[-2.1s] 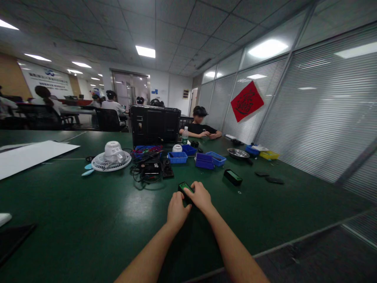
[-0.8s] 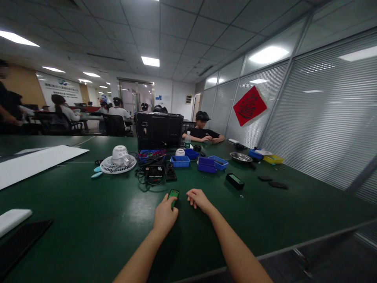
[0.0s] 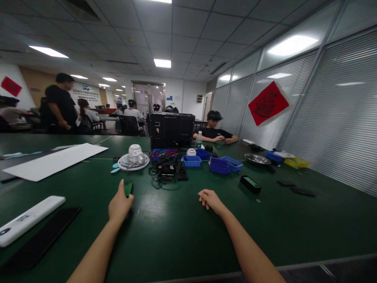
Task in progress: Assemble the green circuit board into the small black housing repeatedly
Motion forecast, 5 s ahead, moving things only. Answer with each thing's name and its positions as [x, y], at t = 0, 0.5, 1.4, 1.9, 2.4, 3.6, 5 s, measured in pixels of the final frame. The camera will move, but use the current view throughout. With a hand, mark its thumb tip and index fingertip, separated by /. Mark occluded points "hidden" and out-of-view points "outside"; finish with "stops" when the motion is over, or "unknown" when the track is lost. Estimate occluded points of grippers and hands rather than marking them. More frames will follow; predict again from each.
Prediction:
small black housing: [129, 189] [118, 191] [147, 194] [168, 196] [186, 197] [211, 192] [221, 191]
green circuit board: [128, 189] [117, 189] [147, 192] [168, 194] [186, 194] hidden hidden
left hand: [131, 193]/[122, 181] [125, 190]/[105, 186] [149, 200]/[142, 192] [172, 203]/[166, 195] [191, 207]/[184, 195] [191, 212]/[197, 208] [191, 212]/[196, 208]
right hand: [199, 194]/[199, 196] [202, 191]/[201, 194] [202, 192]/[202, 194] [201, 192]/[201, 195] [200, 192]/[199, 195] [212, 188]/[216, 187] [222, 186]/[223, 188]

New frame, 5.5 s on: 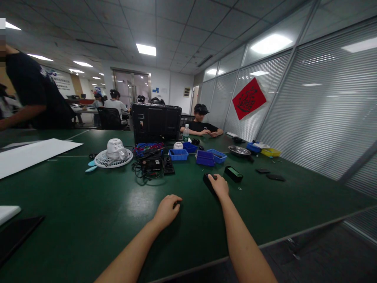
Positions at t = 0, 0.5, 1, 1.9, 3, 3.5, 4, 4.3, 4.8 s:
small black housing: [209, 182] [209, 179] [213, 181] [198, 173] [188, 185] [183, 189] stops
left hand: [178, 206]/[183, 201] [178, 206]/[183, 202] [177, 206]/[183, 202] [178, 205]/[183, 201] [179, 199]/[181, 191] [187, 202]/[186, 189] [186, 200]/[185, 196] [186, 201]/[186, 194] [186, 200]/[186, 192]
right hand: [209, 175]/[213, 176] [208, 183]/[213, 176] [213, 177]/[217, 179] [198, 175]/[202, 167] [189, 185]/[192, 180] [189, 183]/[192, 191] [206, 180]/[210, 183] [203, 183]/[206, 179] [207, 178]/[211, 176]

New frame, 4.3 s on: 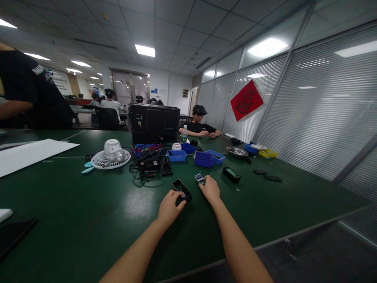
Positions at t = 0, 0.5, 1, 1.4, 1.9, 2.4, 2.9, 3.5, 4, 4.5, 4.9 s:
small black housing: [182, 190] [183, 191] [184, 191] [183, 191] [186, 190] [184, 190] [184, 190] [183, 190] [186, 186] [189, 185] [174, 189]
green circuit board: [201, 180] [204, 181] [201, 182] [200, 184] [194, 176] [187, 181] [186, 184] [184, 187] [187, 184] [189, 183] [175, 188]
left hand: [184, 202]/[183, 196] [184, 202]/[184, 194] [183, 203]/[184, 193] [183, 204]/[185, 193] [188, 214]/[195, 201] [188, 216]/[195, 206] [188, 215]/[195, 204] [186, 212]/[192, 202] [179, 202]/[183, 193] [180, 202]/[182, 193] [177, 197]/[174, 186]
right hand: [201, 184]/[204, 180] [205, 180]/[209, 178] [200, 185]/[206, 182] [200, 187]/[205, 184] [197, 176]/[198, 177] [187, 185]/[188, 178] [186, 188]/[187, 182] [184, 191]/[186, 184] [185, 187]/[192, 186] [190, 190]/[196, 184] [178, 188]/[179, 193]

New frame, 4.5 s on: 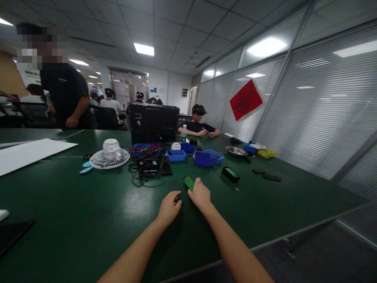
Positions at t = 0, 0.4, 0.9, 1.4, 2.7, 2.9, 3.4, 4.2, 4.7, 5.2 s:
small black housing: [188, 185] [174, 189] [163, 190] [136, 192] [94, 192] [92, 193] [82, 194] [89, 193] [111, 194] [111, 193]
green circuit board: [189, 183] [174, 187] [164, 188] [135, 190] hidden hidden hidden hidden hidden [118, 196]
left hand: [179, 202]/[182, 192] [177, 196]/[173, 186] [163, 199]/[163, 187] [135, 200]/[126, 187] [100, 196]/[82, 190] [93, 194]/[77, 191] [73, 196]/[70, 200] [92, 199]/[78, 194] [110, 194]/[103, 196] [108, 194]/[105, 190]
right hand: [190, 189]/[196, 183] [177, 187]/[179, 192] [176, 189]/[174, 194] [178, 188]/[177, 193] [178, 191]/[176, 192] stops

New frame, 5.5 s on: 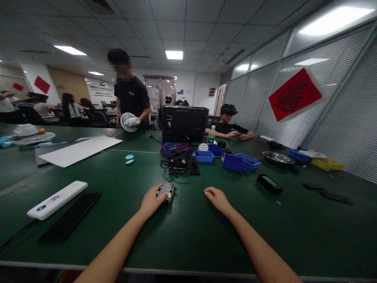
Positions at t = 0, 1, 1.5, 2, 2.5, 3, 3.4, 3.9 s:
small black housing: [165, 192] [203, 193] [233, 187] [239, 189] [243, 188] [256, 179] [236, 178] [229, 185]
green circuit board: [171, 195] hidden hidden hidden hidden [244, 190] hidden hidden
left hand: [166, 193]/[163, 185] [199, 208]/[197, 189] [189, 199]/[188, 188] stops
right hand: [206, 192]/[204, 193] [202, 198]/[205, 184] [232, 191]/[237, 185] [241, 186]/[242, 190] [241, 187]/[248, 188] [251, 180]/[259, 181] [234, 181]/[240, 176] [227, 190]/[233, 180]

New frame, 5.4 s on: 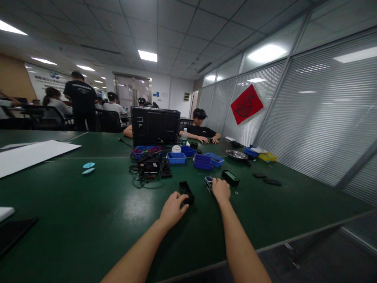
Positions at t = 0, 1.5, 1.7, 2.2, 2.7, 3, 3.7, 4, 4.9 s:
small black housing: [186, 193] [186, 193] [188, 193] [186, 192] [186, 191] [186, 191] [186, 194] [175, 192] [132, 196]
green circuit board: [210, 184] [198, 186] [199, 185] [190, 183] [188, 186] [188, 188] [186, 191] [175, 191] [131, 194]
left hand: [187, 206]/[188, 198] [184, 204]/[188, 198] [187, 210]/[194, 201] [186, 209]/[192, 205] [186, 209]/[192, 206] [187, 210]/[192, 207] [183, 200]/[183, 191] [178, 198]/[175, 187] [131, 203]/[130, 191]
right hand: [215, 178]/[216, 181] [197, 188]/[202, 185] [198, 186]/[203, 186] [189, 185]/[191, 181] [187, 188]/[190, 183] [187, 190]/[189, 183] [187, 190]/[187, 186] [181, 195]/[179, 193] [187, 190]/[185, 191]

